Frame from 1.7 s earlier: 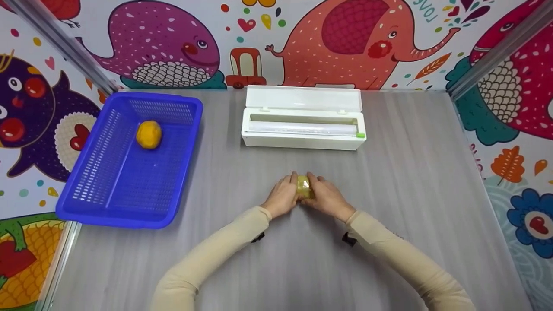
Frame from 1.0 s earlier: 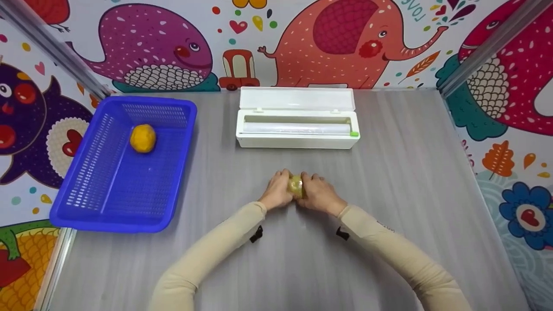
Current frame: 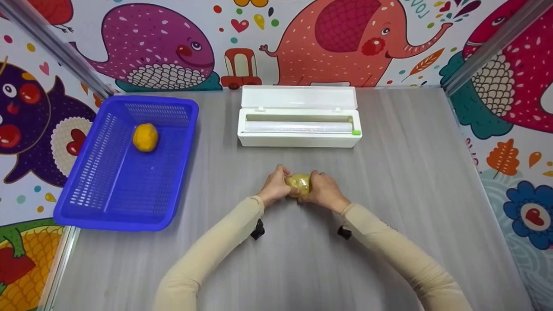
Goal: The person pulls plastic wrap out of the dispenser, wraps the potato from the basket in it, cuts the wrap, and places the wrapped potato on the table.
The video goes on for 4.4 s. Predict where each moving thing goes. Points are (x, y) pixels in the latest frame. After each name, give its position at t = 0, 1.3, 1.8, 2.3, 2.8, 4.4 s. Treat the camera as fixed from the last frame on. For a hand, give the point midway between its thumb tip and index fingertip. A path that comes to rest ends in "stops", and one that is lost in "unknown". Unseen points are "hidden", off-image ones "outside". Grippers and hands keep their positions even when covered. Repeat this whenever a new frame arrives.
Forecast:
yellow potato: (299, 185) (296, 183) (295, 183) (298, 184) (320, 176) hidden
left hand: (294, 188) (285, 183) (291, 184) (295, 186) (283, 181) (244, 157)
right hand: (304, 195) (302, 192) (301, 191) (299, 192) (323, 182) (414, 143)

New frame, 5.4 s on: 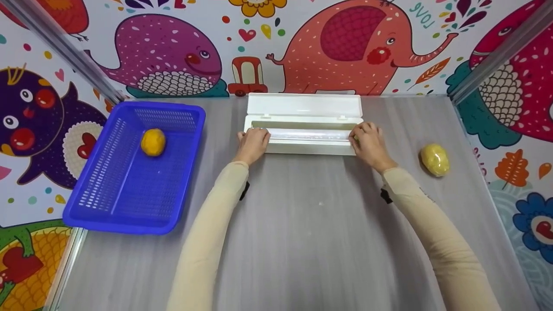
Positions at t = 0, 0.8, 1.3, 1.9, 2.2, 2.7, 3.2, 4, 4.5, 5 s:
left hand: (269, 140) (266, 134) (262, 128) (261, 122) (260, 119) (260, 118) (259, 118) (258, 121) (258, 122) (255, 126)
right hand: (350, 142) (350, 142) (353, 129) (353, 119) (354, 119) (355, 118) (357, 119) (358, 120) (360, 119) (362, 125)

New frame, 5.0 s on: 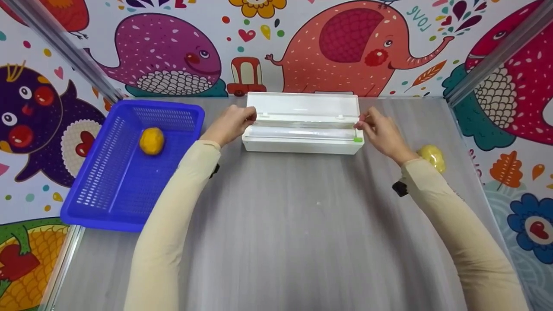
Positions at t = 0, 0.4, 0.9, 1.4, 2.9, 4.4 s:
white plastic wrap dispenser: (303, 130) (303, 130) (303, 130) (303, 130) (304, 121) (307, 114)
clear plastic wrap sheet: (305, 127) (305, 127) (305, 124) (306, 122) (310, 94) (312, 66)
left hand: (254, 125) (253, 124) (253, 120) (253, 117) (251, 82) (250, 30)
right hand: (359, 126) (360, 127) (361, 123) (364, 120) (373, 89) (381, 36)

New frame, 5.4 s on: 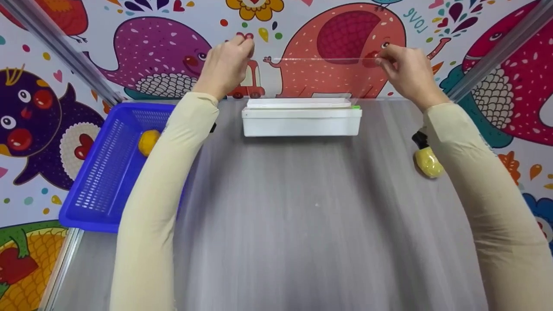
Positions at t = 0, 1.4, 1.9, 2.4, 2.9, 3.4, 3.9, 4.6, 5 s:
white plastic wrap dispenser: (302, 117) (302, 132) (302, 132) (302, 132) (302, 132) (302, 123) stops
clear plastic wrap sheet: (309, 79) (310, 98) (309, 94) (309, 92) (309, 87) (309, 75) (310, 72) (311, 66) (310, 63)
left hand: (250, 61) (245, 73) (244, 63) (243, 58) (241, 47) (240, 40) (240, 28) outside outside
right hand: (375, 65) (376, 76) (379, 70) (383, 66) (386, 57) (391, 51) (395, 43) (401, 26) (400, 21)

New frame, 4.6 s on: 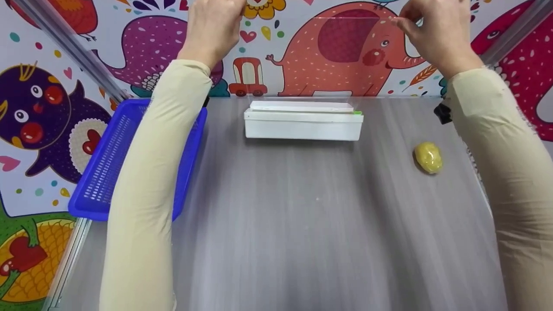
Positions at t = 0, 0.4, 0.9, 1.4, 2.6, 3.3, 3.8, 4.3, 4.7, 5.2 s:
white plastic wrap dispenser: (303, 121) (303, 120) (303, 121) (303, 121) (303, 133) stops
clear plastic wrap sheet: (311, 60) (310, 57) (309, 91) (306, 155) (301, 197) stops
left hand: outside outside (234, 82) (240, 190) (255, 236) (249, 238) (226, 178) (167, 136) (162, 141) (158, 142)
right hand: (398, 22) (397, 17) (392, 87) (369, 188) (347, 241) stops

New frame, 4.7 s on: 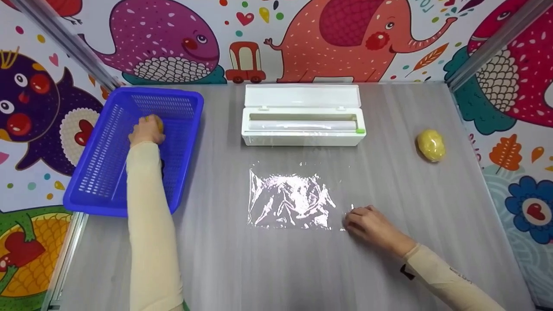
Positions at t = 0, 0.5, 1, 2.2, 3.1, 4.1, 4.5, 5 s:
yellow potato: (154, 125) (155, 129) (151, 135) (152, 118) (292, 171) (312, 197) (309, 200) (308, 200)
left hand: (158, 131) (154, 132) (147, 135) (151, 121) (289, 175) (310, 198) (310, 202) (308, 203)

